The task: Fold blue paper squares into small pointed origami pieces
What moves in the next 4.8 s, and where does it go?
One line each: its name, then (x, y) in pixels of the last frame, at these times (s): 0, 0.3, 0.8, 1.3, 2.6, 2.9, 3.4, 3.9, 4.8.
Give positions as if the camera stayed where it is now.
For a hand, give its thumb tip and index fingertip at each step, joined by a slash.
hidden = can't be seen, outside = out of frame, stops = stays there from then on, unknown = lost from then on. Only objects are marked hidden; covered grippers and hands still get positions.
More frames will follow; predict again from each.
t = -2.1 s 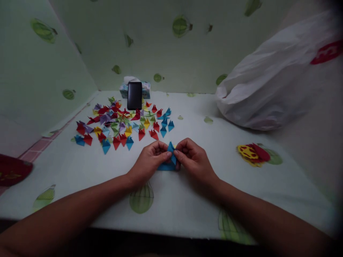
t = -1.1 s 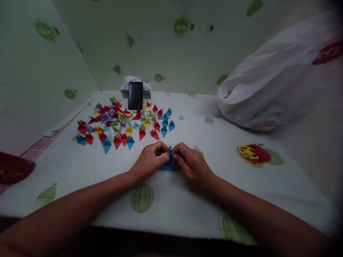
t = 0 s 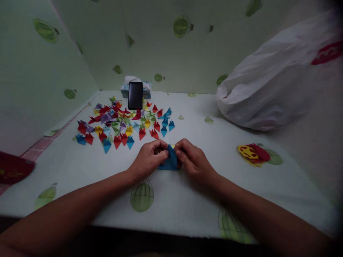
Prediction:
left hand: (170, 152)/(170, 152) (175, 153)/(169, 153) (175, 157)/(172, 155) (172, 156)/(175, 156) (170, 155)/(172, 156) (170, 151)/(171, 153) stops
right hand: (176, 151)/(178, 157) (177, 147)/(181, 150) (176, 153)/(175, 154) (179, 151)/(177, 156) (177, 153)/(176, 156) (173, 152)/(173, 154) stops

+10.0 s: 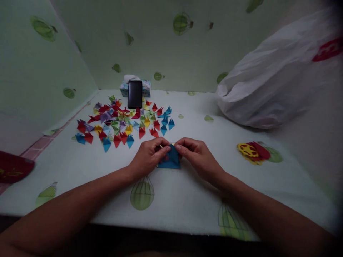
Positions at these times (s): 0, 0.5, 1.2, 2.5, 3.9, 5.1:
right hand: (174, 146)/(173, 152) (173, 148)/(173, 154) (173, 151)/(173, 155) (173, 150)/(173, 156) (172, 152)/(173, 156) (172, 153)/(172, 156)

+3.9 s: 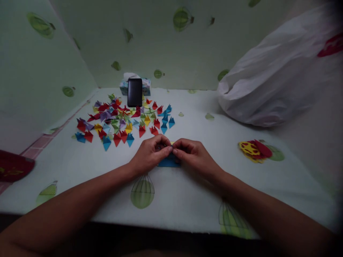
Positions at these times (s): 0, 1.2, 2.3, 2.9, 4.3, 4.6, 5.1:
right hand: (173, 151)/(173, 154) (172, 152)/(172, 154) (172, 152)/(172, 155) (172, 151)/(172, 155) (175, 151)/(174, 156) (178, 145)/(179, 148) (178, 148)/(177, 152)

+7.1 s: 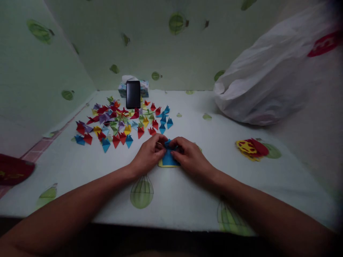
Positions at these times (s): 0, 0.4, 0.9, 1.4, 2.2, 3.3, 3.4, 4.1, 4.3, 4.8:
left hand: (165, 151)/(168, 143) (167, 149)/(169, 145) (169, 149)/(171, 142) (172, 147)/(170, 147) (172, 147)/(169, 149) (173, 150)/(169, 152) (173, 150)/(169, 152) (170, 145)/(168, 151) (167, 143)/(166, 148) (164, 142)/(165, 147)
right hand: (174, 153)/(170, 149) (175, 150)/(171, 143) (178, 144)/(176, 146) (175, 145)/(175, 143) (177, 147)/(176, 151) (176, 146)/(174, 148) (176, 146)/(174, 150) (175, 149)/(171, 155) (173, 151)/(169, 154) (171, 153)/(167, 154)

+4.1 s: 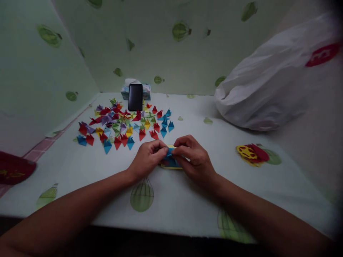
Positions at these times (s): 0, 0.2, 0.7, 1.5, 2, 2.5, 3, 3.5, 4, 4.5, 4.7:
blue folded origami paper: (170, 152) (167, 152) (167, 152) (170, 155) (173, 154) (174, 155) (173, 157) (172, 157) (170, 156) stops
left hand: (172, 149)/(169, 154) (168, 146)/(167, 151) (165, 146)/(167, 150) (167, 149)/(170, 152) (170, 146)/(172, 149) (174, 151)/(173, 151) stops
right hand: (176, 153)/(173, 158) (175, 154)/(170, 157) (172, 156)/(168, 158) (172, 151)/(173, 153) (175, 152)/(179, 159) (176, 153)/(178, 160) (174, 154)/(177, 159) (173, 153)/(174, 158) (171, 150)/(172, 157) (170, 152)/(174, 157) (170, 153)/(175, 157)

